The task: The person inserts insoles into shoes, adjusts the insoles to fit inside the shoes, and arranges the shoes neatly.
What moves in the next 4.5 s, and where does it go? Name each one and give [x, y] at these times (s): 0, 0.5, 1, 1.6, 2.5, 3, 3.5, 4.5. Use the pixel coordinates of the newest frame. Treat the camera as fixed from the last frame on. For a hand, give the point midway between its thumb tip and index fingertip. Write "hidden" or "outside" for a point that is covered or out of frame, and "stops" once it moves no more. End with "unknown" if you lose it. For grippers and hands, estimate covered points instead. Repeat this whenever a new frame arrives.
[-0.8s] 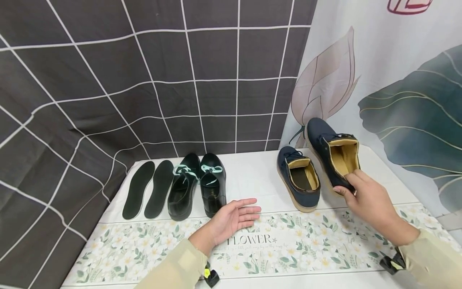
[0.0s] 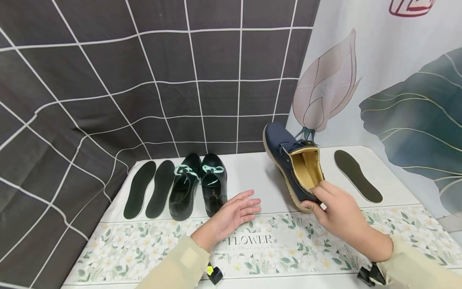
navy blue shoe with tan lining: [295, 165] [269, 175] [255, 184] [251, 190] [258, 195] stops
left hand: [254, 196] [256, 190] [257, 194] [252, 200] [252, 192] [251, 188] [249, 181] [249, 183]
right hand: [311, 204] [285, 216] [268, 226] [260, 226] [264, 226] [264, 226] [264, 226] [272, 213]

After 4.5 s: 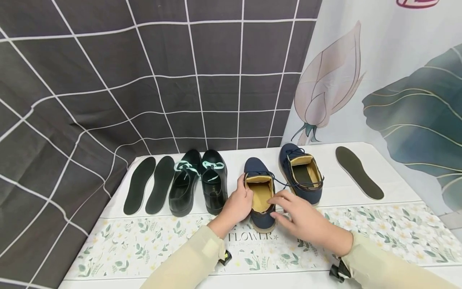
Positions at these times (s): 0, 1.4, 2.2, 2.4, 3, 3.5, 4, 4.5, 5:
right hand: [273, 210] [352, 167] [357, 168] [357, 171] [358, 173] [357, 174] [360, 180] [359, 180] [356, 173]

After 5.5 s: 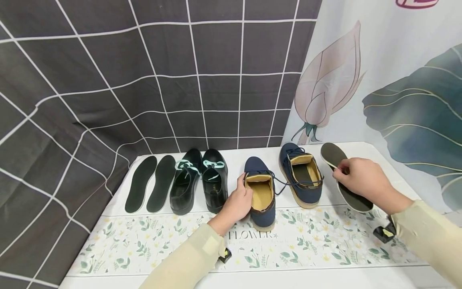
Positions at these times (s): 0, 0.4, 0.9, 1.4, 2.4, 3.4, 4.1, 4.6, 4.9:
dark olive insole: [346, 177] [332, 185] [314, 203] [296, 217] [278, 212] [271, 211] [265, 205] [265, 206] [261, 203]
right hand: [344, 175] [329, 182] [308, 199] [290, 213] [277, 208] [271, 205] [266, 199] [263, 197] [265, 212]

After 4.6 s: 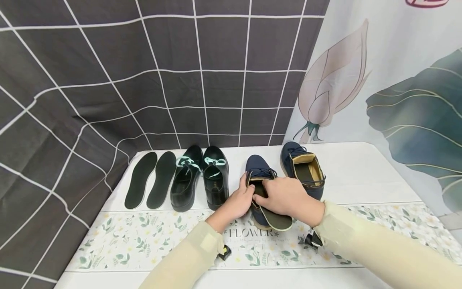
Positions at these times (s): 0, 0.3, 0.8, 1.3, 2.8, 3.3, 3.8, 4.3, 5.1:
dark olive insole: [267, 205] [263, 202] [264, 196] [262, 195] stops
right hand: [265, 196] [267, 211] [276, 217] [272, 212] [271, 209] [266, 207] [263, 209] [262, 215] [260, 217]

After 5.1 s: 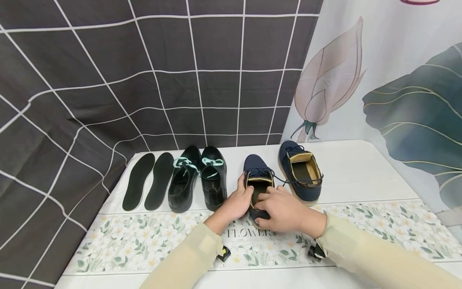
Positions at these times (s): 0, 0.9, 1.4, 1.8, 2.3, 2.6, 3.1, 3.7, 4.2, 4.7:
navy blue shoe with tan lining: [258, 189] [258, 188] [259, 188] [258, 188] [258, 187] [257, 184] [256, 181] [254, 173] [267, 166] [295, 163]
dark olive insole: [258, 193] [259, 190] [259, 192] [259, 192] [259, 191] [259, 190] [259, 189] [259, 186] [278, 181] [306, 174]
left hand: [251, 177] [251, 178] [247, 179] [252, 188] [252, 188] [250, 186] [245, 184] [240, 181] [243, 179] [265, 179]
right hand: [258, 217] [257, 215] [260, 215] [261, 221] [262, 220] [262, 220] [265, 221] [265, 222] [288, 220] [321, 208]

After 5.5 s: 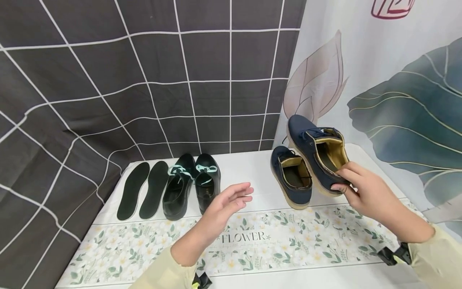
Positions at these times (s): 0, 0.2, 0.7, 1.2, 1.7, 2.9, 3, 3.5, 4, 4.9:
navy blue shoe with tan lining: [320, 153] [325, 153] [333, 161] [321, 171] [319, 172] [315, 171] stops
dark olive insole: [327, 161] [331, 159] [337, 164] [323, 173] [321, 173] [316, 172] stops
left hand: [249, 193] [246, 196] [238, 200] [234, 204] [234, 204] [223, 209] [220, 210] [204, 211] [197, 216] [193, 220]
right hand: [340, 186] [343, 185] [346, 186] [333, 193] [328, 194] [323, 183] [317, 185] [280, 191] [235, 201] [208, 208]

